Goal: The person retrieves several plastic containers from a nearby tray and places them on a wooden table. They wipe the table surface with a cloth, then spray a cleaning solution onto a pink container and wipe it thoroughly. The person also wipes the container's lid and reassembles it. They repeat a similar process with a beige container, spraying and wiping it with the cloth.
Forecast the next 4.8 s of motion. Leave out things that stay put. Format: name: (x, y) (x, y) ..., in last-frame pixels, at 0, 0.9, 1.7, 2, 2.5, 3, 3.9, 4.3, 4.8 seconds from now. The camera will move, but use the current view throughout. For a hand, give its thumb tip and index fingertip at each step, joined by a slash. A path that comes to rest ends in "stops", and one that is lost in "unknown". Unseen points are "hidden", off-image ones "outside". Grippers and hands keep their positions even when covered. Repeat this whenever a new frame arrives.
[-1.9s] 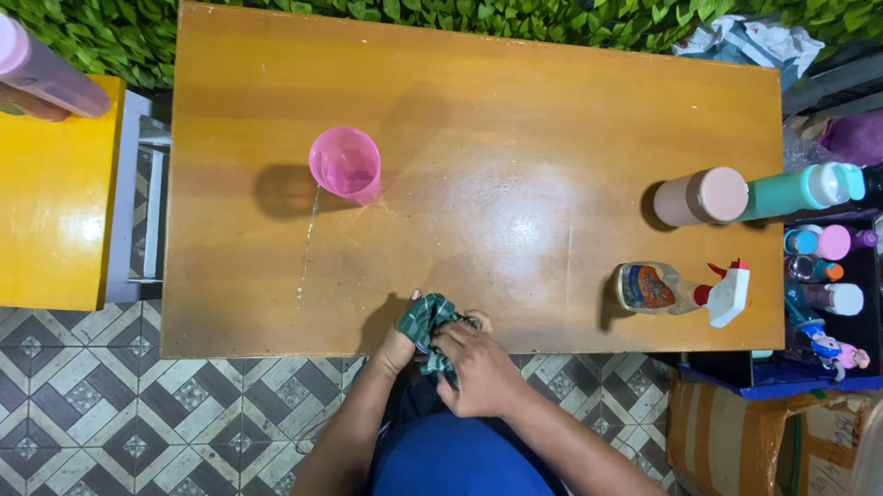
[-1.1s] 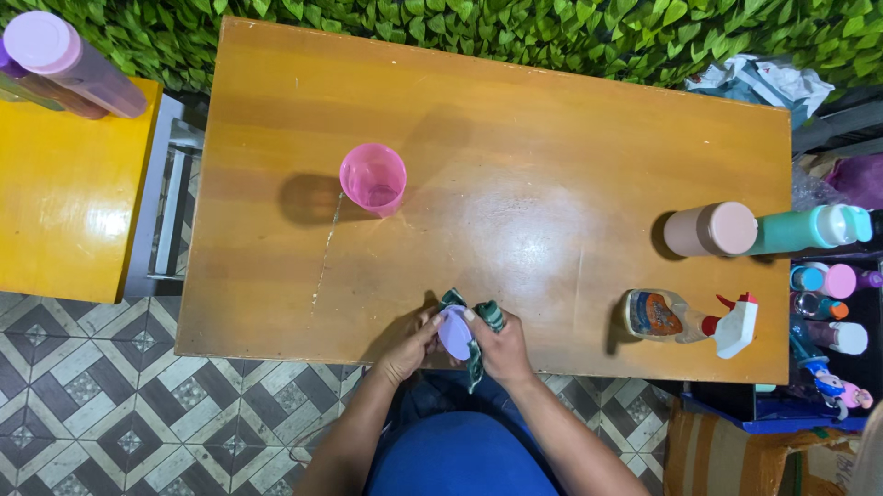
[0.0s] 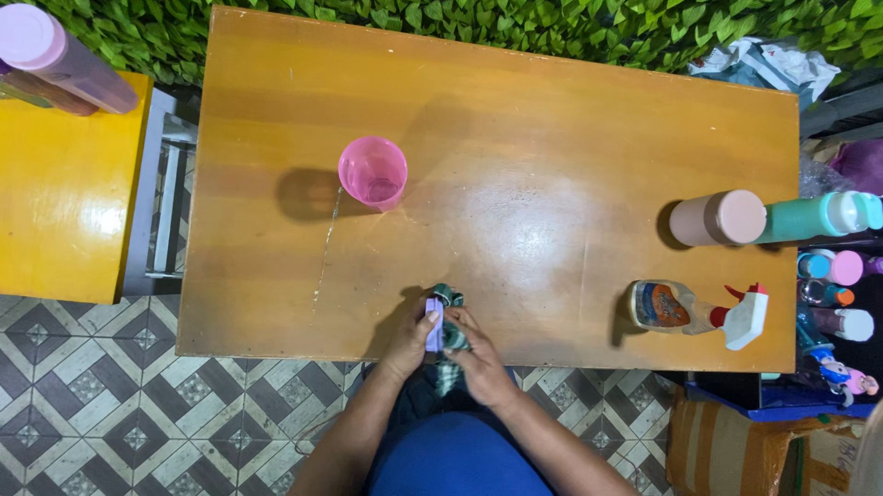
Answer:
green checked cloth: (450, 328) (453, 317) (438, 346) (435, 346) (457, 310) (477, 323) (481, 309) (477, 315) (471, 316)
left hand: (438, 309)/(449, 291) (428, 315)/(444, 315) (416, 311)/(450, 309) (405, 313)/(453, 313) (430, 319)/(437, 309) (446, 320)/(446, 299) (441, 311)/(441, 313) (434, 307)/(437, 312) (431, 305)/(437, 310)
right hand: (444, 350)/(433, 318) (448, 337)/(460, 309) (443, 354)/(439, 332) (439, 350)/(432, 331) (453, 328)/(455, 305) (471, 313)/(460, 312) (468, 299)/(460, 302) (465, 303)/(457, 300) (457, 311)/(453, 308)

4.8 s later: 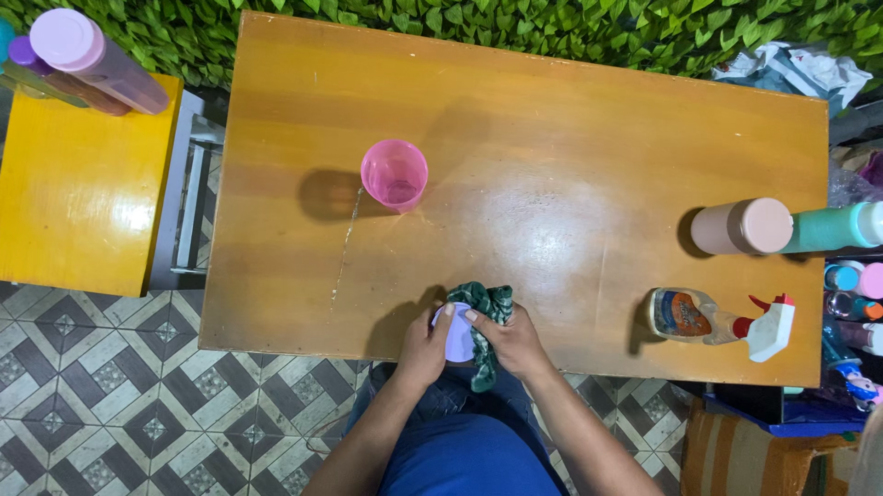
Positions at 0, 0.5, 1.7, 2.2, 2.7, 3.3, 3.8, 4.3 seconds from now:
lavender round lid: (455, 332) (460, 319) (459, 297) (455, 298) (455, 295) (453, 298) (463, 304) (453, 302)
green checked cloth: (484, 317) (489, 310) (492, 296) (488, 294) (486, 291) (487, 305) (500, 304) (481, 315)
left hand: (445, 305)/(450, 310) (435, 297)/(437, 297) (435, 288)/(443, 288) (431, 285)/(441, 287) (429, 283)/(438, 287) (430, 287)/(440, 287) (439, 296)/(453, 297) (453, 301)/(475, 297)
right hand: (471, 312)/(466, 309) (476, 303)/(468, 302) (475, 301)/(475, 289) (469, 302)/(469, 288) (470, 299)/(467, 289) (468, 308)/(469, 291) (477, 312)/(482, 293) (466, 320)/(467, 308)

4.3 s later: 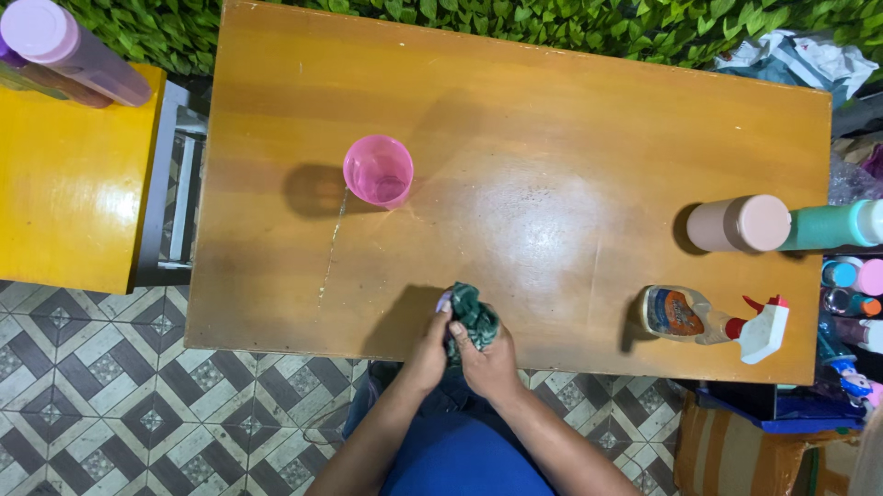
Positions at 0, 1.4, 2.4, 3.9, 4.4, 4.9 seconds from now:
lavender round lid: (444, 303) (448, 332) (455, 340) (445, 347) (452, 324) (472, 290)
green checked cloth: (472, 317) (485, 363) (467, 385) (464, 372) (474, 329) (493, 305)
left hand: (443, 303)/(467, 297) (424, 306)/(477, 321) (433, 323)/(449, 308) (426, 335)/(439, 315) (432, 310)/(442, 291) (449, 272)/(459, 250)
right hand: (456, 322)/(457, 310) (500, 360)/(480, 344) (476, 317)/(452, 326) (465, 324)/(455, 328) (471, 301)/(462, 301) (494, 264)/(481, 263)

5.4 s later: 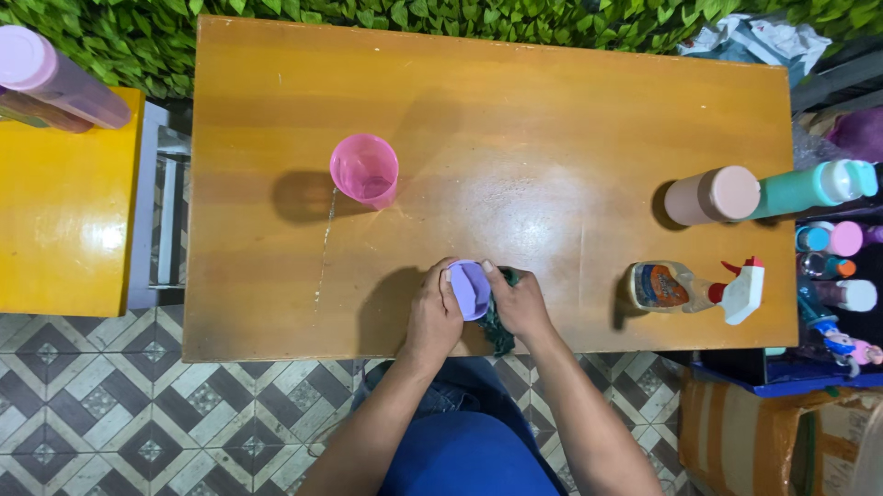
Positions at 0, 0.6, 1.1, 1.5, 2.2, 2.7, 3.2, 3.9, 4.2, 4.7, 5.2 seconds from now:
lavender round lid: (469, 289) (457, 275) (487, 272) (519, 260) (519, 243) (508, 251) (516, 262) (531, 245) (529, 250) (543, 244) (545, 239)
green checked cloth: (501, 314) (590, 256) stops
translucent pink tumbler: (364, 171) (364, 171) (364, 171) (364, 171) (477, 248) (490, 275) (496, 281) (479, 272) (477, 278) (491, 267) (488, 262)
left hand: (446, 274)/(453, 257) (432, 266)/(438, 253) (454, 265)/(452, 253) (419, 200)/(326, 177) (493, 273)/(450, 228) (502, 296)/(469, 254) (507, 302)/(479, 257) (428, 272)/(411, 259) (428, 279)/(438, 302) (479, 284)/(459, 257) (459, 284)/(448, 267)
right hand: (485, 263)/(483, 283) (551, 249)/(590, 227) (490, 266)/(481, 263) (524, 251)/(514, 247) (525, 240)/(513, 227) (517, 248)/(502, 234) (506, 274)/(501, 239) (526, 248)/(516, 220) (527, 249)/(516, 223) (540, 224)/(517, 244) (542, 221)/(521, 230)

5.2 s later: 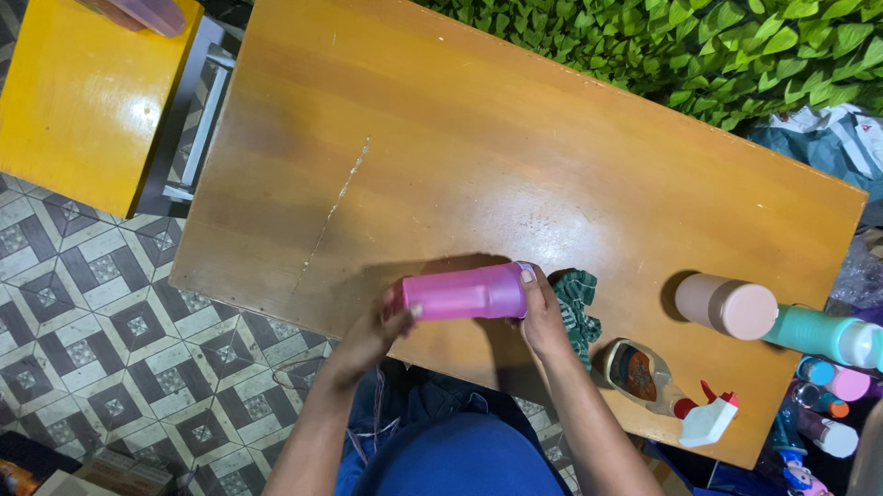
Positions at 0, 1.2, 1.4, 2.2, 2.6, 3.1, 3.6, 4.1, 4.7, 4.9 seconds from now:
lavender round lid: (526, 291) (532, 274) (526, 281) (387, 213) (367, 159) (332, 138) (335, 104) (317, 85) (306, 92) (306, 92)
translucent pink tumbler: (462, 293) (473, 290) (471, 298) (379, 206) (360, 171) (327, 162) (334, 134) (317, 118) (328, 120) (328, 120)
left hand: (422, 308)/(423, 283) (450, 328)/(427, 285) (449, 336)/(423, 299) (328, 280)/(299, 240) (321, 279)/(298, 239) (320, 278)/(299, 240) (318, 276)/(296, 237) (319, 277)/(295, 236) stops
right hand: (529, 271)/(508, 270) (546, 318)/(541, 259) (472, 319)/(480, 287) (382, 233)/(403, 205) (349, 186)/(367, 166) (325, 172)/(336, 162) (318, 147)/(350, 135) (299, 124)/(329, 116) (316, 163)/(362, 123) (349, 227)/(375, 189)

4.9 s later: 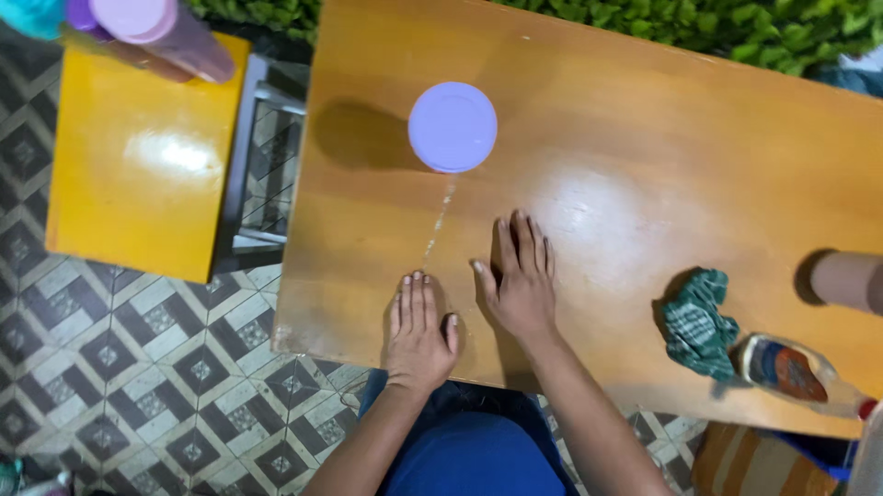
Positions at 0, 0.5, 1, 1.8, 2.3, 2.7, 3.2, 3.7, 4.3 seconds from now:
beige lidded bottle: (848, 280) (848, 280) (848, 280) (848, 280) (848, 280) (819, 252) (748, 245) (667, 245) (600, 269)
left hand: (452, 318)/(421, 278) (471, 321)/(439, 281) (586, 329)/(561, 284) (686, 317)/(680, 278) (869, 290)/(846, 253) outside/(879, 237) (844, 292)/(795, 229) (750, 277)/(722, 226) (633, 304)/(607, 252)
right hand: (478, 264)/(505, 220) (554, 335)/(582, 296) (643, 351)/(666, 324) (751, 401)/(768, 387) (879, 318)/outside (855, 307)/outside (830, 317)/(814, 269) outside (661, 335)/(706, 266)

